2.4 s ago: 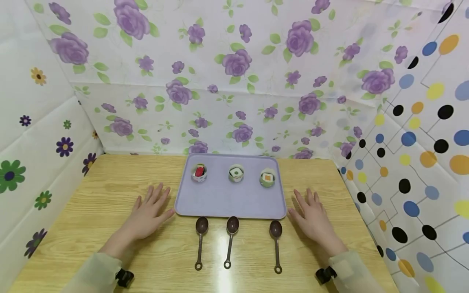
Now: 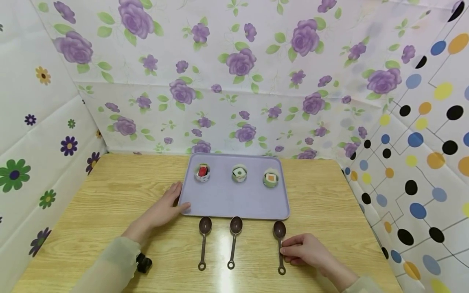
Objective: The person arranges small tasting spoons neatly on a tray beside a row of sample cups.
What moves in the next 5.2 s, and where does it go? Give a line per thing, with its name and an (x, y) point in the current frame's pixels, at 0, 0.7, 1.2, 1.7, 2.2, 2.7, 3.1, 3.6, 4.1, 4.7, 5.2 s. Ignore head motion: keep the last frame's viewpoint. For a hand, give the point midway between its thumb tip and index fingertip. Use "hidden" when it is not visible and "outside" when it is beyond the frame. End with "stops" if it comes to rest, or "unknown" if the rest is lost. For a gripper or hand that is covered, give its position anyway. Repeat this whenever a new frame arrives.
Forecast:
dark brown tasting spoon: (280, 244) (280, 244) (280, 244) (280, 244) (282, 231) (286, 207) (291, 195) (290, 188) (285, 184) (282, 179) (281, 180)
right hand: (277, 246) (276, 247) (275, 248) (276, 248) (276, 236) (280, 210) (287, 197) (286, 188) (281, 183) (278, 180) (277, 180)

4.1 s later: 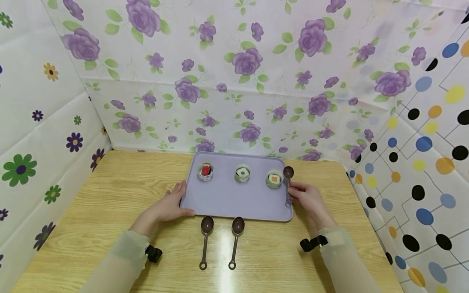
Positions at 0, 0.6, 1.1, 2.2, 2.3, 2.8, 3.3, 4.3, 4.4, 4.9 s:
right hand: (284, 184) (282, 181) (280, 181) (279, 183) (279, 183) (280, 182) (281, 182) (281, 186) (280, 187) (269, 198)

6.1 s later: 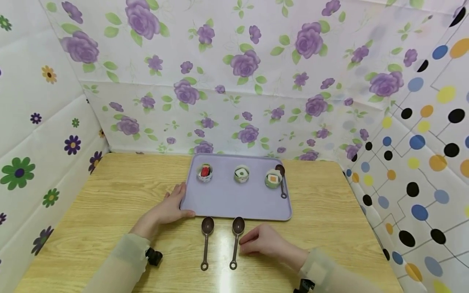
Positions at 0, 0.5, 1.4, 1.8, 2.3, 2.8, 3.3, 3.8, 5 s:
dark brown tasting spoon: (237, 240) (237, 240) (237, 240) (239, 239) (239, 238) (240, 238) (239, 235) (241, 228) (250, 202)
right hand: (237, 244) (236, 243) (234, 246) (235, 245) (236, 244) (237, 243) (236, 240) (238, 232) (247, 206)

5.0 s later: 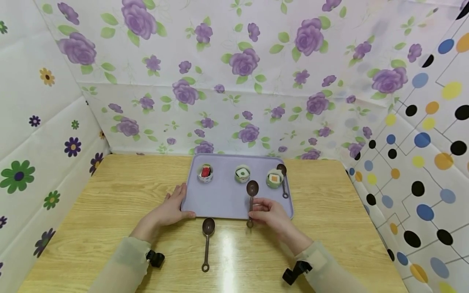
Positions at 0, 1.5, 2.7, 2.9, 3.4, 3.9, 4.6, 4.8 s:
dark brown tasting spoon: (251, 202) (256, 180) stops
right hand: (247, 207) (251, 183) (251, 180) (251, 180) (250, 181) (251, 181) (253, 185) (255, 187)

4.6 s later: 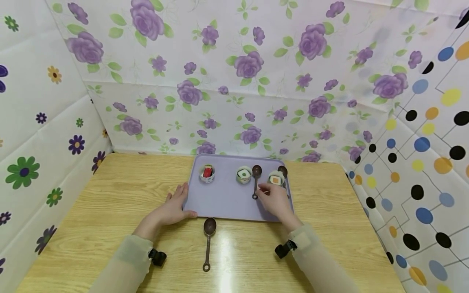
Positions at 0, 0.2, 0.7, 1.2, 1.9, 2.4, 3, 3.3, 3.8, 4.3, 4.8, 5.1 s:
right hand: (254, 186) (256, 188) (280, 185) (288, 196) (286, 203) stops

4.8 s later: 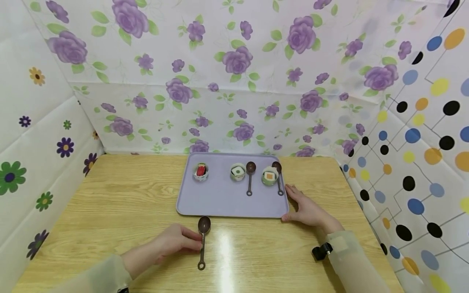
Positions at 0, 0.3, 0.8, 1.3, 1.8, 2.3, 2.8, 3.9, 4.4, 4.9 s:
dark brown tasting spoon: (203, 239) (205, 240) (204, 240) (204, 239) (203, 239) (206, 232) (206, 209) (219, 180) stops
left hand: (201, 241) (203, 244) (203, 243) (202, 243) (202, 242) (204, 236) (205, 212) (218, 181) (218, 177) (218, 177)

